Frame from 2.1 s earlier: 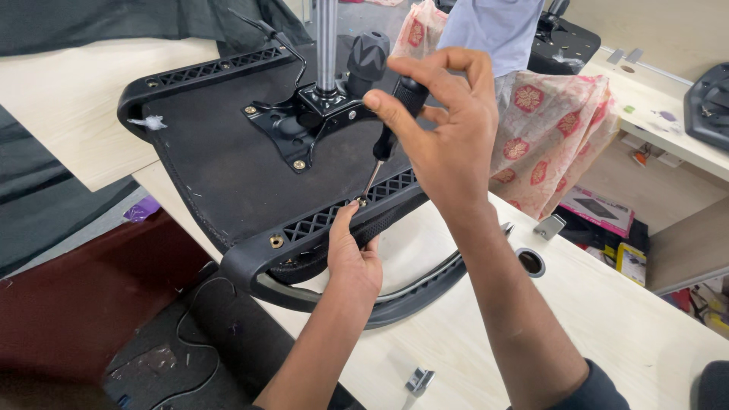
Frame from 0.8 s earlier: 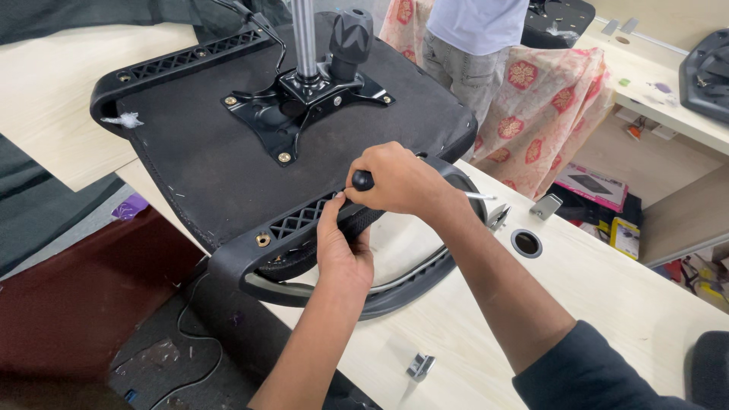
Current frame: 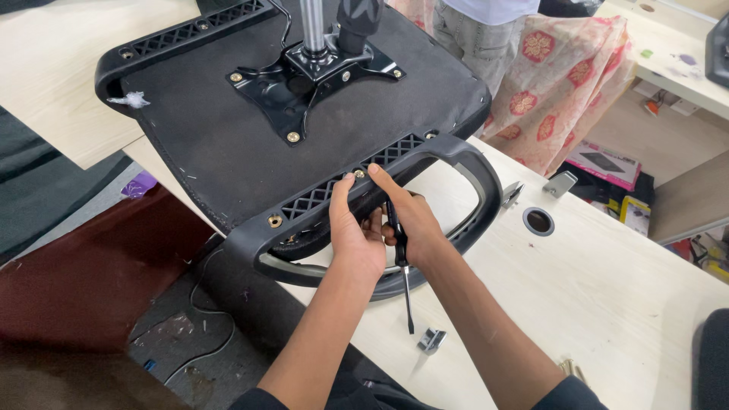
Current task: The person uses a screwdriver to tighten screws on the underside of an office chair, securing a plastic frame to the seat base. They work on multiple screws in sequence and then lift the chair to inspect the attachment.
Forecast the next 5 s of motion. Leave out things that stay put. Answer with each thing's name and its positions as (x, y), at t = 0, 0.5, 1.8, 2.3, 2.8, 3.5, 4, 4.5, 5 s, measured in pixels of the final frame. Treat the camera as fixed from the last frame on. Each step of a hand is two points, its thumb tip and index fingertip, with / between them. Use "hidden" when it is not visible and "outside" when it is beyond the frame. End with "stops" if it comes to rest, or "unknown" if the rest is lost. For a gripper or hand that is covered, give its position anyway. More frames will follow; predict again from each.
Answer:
black office chair: (298, 131) (303, 135) (317, 137) (320, 130) (317, 132) (315, 147) (297, 165) (275, 162) (264, 174)
black-handled screwdriver: (401, 253) (403, 246) (540, 120) (528, 157) (517, 188) (493, 221) (465, 261) (429, 282) (372, 310)
left hand: (347, 176)/(363, 189) (361, 191)/(378, 219) (268, 210)/(266, 212) (267, 208)/(256, 218) (258, 208)/(256, 212) (212, 207)/(222, 212) (164, 212)/(180, 214) (140, 195)/(154, 201) (139, 190)/(153, 191)
right hand: (373, 168)/(375, 206) (384, 167)/(381, 196) (505, 110)/(522, 136) (468, 106)/(484, 131) (456, 115)/(455, 137) (451, 152)/(459, 171) (433, 186)/(443, 212) (404, 199)/(415, 229) (368, 235)/(379, 259)

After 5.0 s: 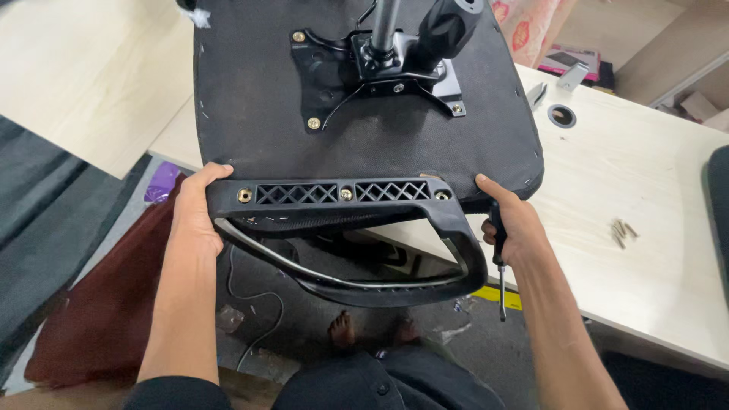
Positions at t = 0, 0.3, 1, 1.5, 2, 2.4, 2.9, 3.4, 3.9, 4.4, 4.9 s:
black office chair: (362, 128) (359, 138) (374, 146) (378, 147) (377, 146) (379, 142) stops
black-handled screwdriver: (499, 253) (475, 276) (461, 284) (460, 279) (453, 280) (411, 230) (350, 224) (333, 225) (311, 216) (306, 210) (297, 206)
left hand: (226, 166)/(231, 166) (230, 149)/(234, 157) (253, 145)/(251, 158) (250, 149)/(250, 157) (297, 173)/(284, 218) (306, 171)/(312, 200) (316, 185)/(328, 196) stops
right hand: (481, 178)/(493, 202) (464, 202)/(466, 228) (459, 207)/(457, 233) (460, 202)/(460, 226) (446, 208)/(453, 229) (423, 194)/(416, 205) (336, 224)/(356, 214) (321, 221)/(343, 217) (297, 216)/(323, 208) (299, 216)/(321, 207) (295, 213)/(307, 203)

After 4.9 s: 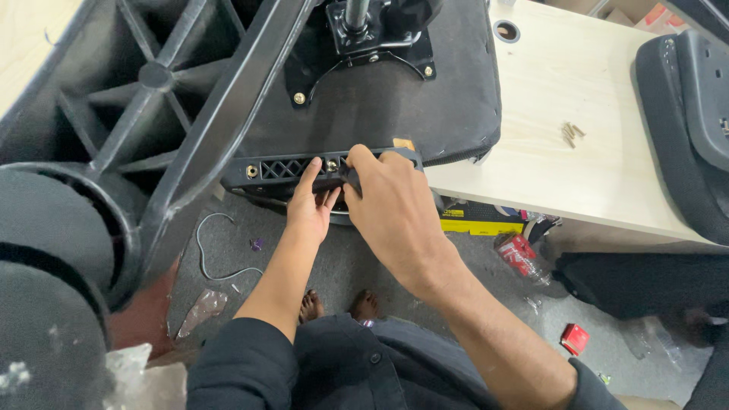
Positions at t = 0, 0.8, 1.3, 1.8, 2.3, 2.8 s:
right hand: (350, 184)/(359, 170) (361, 194)/(359, 176) (345, 189)/(359, 177) (346, 191)/(373, 173) (362, 195)/(347, 180) (347, 188)/(361, 178)

